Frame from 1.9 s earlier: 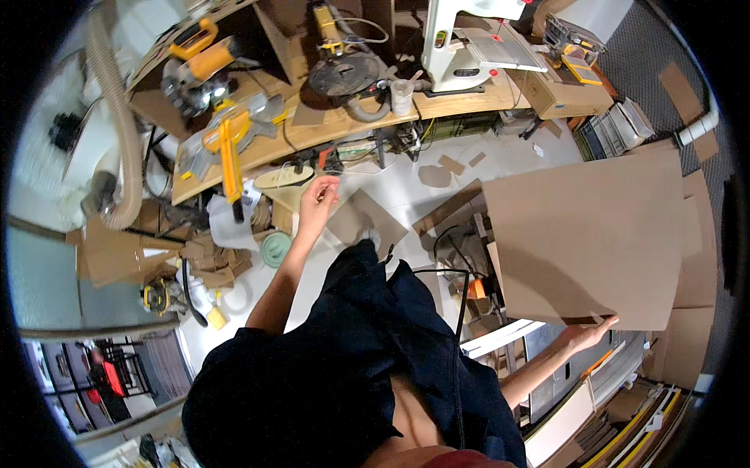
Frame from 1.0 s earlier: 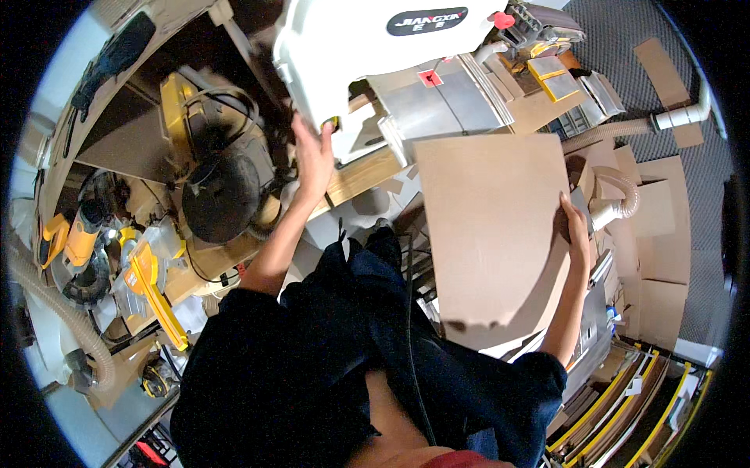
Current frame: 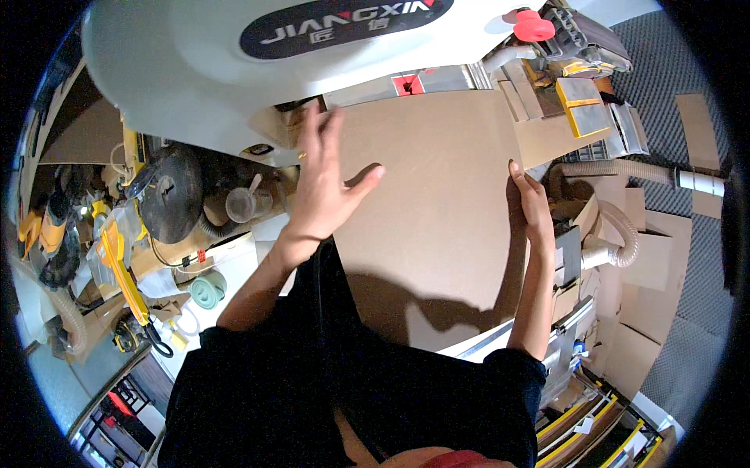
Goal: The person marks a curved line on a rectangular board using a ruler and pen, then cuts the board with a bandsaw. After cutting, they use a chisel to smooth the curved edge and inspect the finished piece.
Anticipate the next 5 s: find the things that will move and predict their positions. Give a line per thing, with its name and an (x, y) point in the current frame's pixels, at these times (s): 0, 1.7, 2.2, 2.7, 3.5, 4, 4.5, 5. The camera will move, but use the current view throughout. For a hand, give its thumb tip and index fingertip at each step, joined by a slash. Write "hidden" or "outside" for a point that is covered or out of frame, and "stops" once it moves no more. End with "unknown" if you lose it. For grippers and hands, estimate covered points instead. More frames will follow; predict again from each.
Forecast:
left hand: (372, 162)/(335, 109) (336, 178)/(311, 158) (335, 177)/(310, 160) (333, 181)/(312, 163) (337, 178)/(313, 158) stops
right hand: (514, 163)/(509, 176) (506, 154)/(516, 125) (506, 156)/(515, 125) (505, 158)/(514, 130) (506, 157)/(515, 129) stops

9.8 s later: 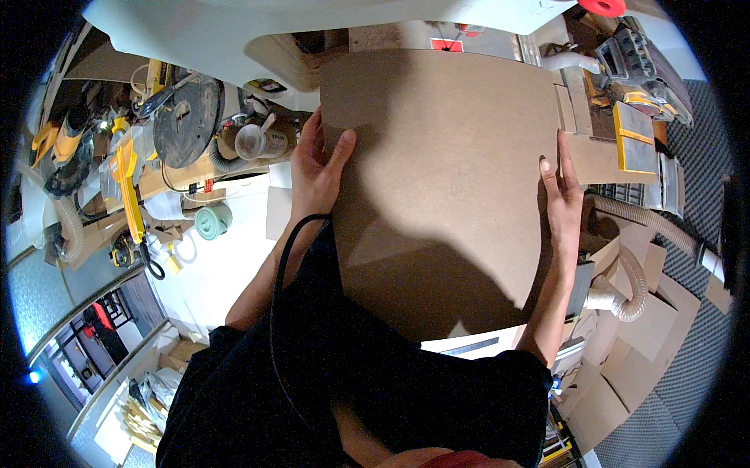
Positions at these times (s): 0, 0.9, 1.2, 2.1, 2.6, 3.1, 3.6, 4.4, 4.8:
large brown MDF board: (439, 185) (510, 210) (534, 274) (327, 440) (280, 441) (309, 467) outside outside outside
left hand: (352, 132)/(328, 106) (267, 94)/(246, 72) (279, 82)/(252, 54) (321, 390)/(334, 377) (320, 454)/(318, 445) outside outside outside outside
right hand: (544, 163)/(562, 134) (607, 232)/(624, 208) (608, 344)/(636, 335) (305, 457)/(311, 460) (252, 432)/(255, 430) (278, 458)/(279, 455) outside outside outside

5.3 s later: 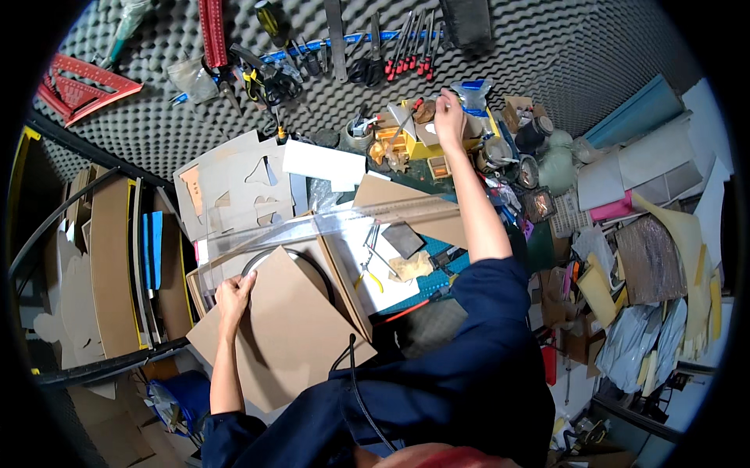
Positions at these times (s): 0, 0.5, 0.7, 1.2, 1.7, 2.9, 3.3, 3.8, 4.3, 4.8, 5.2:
large brown MDF board: (285, 330) (278, 332) (279, 333) (277, 334) (259, 340) outside outside outside outside outside outside
pointed metal file with red and black handle: (435, 54) (439, 50) (437, 50) (438, 47) (425, 110) outside outside outside stops
left hand: (253, 273)/(241, 294) (248, 284)/(237, 303) (251, 285)/(239, 303) (252, 286)/(240, 305) (187, 304)/(190, 325) outside outside outside outside outside outside
right hand: (440, 97)/(444, 89) (436, 55)/(441, 58) (436, 50)/(442, 54) (435, 51)/(441, 54) (432, 94)/(425, 102) outside outside outside outside stops

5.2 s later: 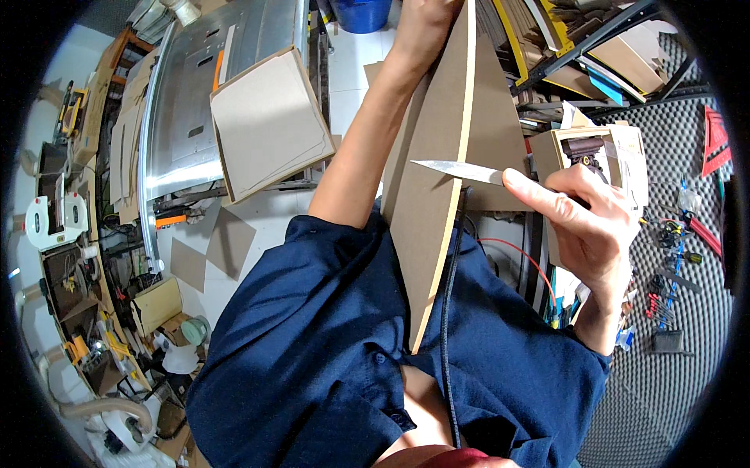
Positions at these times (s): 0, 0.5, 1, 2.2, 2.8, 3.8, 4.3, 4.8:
pointed metal file with red and black handle: (499, 178) (504, 185) (501, 192) (477, 173) (527, 190) (472, 156) (546, 177) (504, 180)
left hand: outside outside/(471, 1) outside/(468, 5) outside/(471, 8) outside outside outside/(450, 2) outside
right hand: (549, 211)/(513, 175) (550, 215)/(521, 188) (550, 225)/(516, 195) (544, 207)/(497, 179) (557, 222)/(535, 186) (546, 193)/(491, 160) (574, 219)/(547, 179) (550, 218)/(517, 184)

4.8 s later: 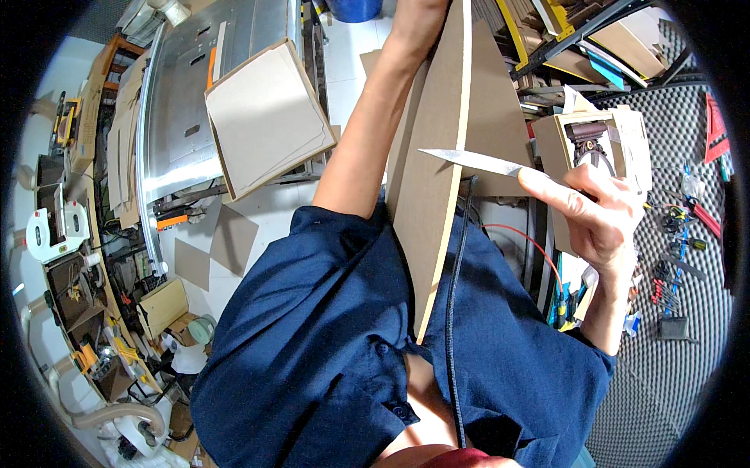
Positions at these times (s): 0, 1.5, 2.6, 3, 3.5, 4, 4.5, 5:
large brown MDF board: (431, 164) (437, 168) (536, 93) (545, 91) (545, 95) (465, 135) stops
pointed metal file with red and black handle: (513, 170) (528, 178) (676, 172) (671, 179) (661, 174) (577, 122) (539, 178) (526, 165)
right hand: (561, 208)/(528, 175) (577, 212)/(546, 182) (641, 183)/(623, 157) (626, 192)/(614, 171) (609, 199)/(606, 174) (568, 174)/(551, 140) (574, 223)/(560, 181) (577, 215)/(551, 168)

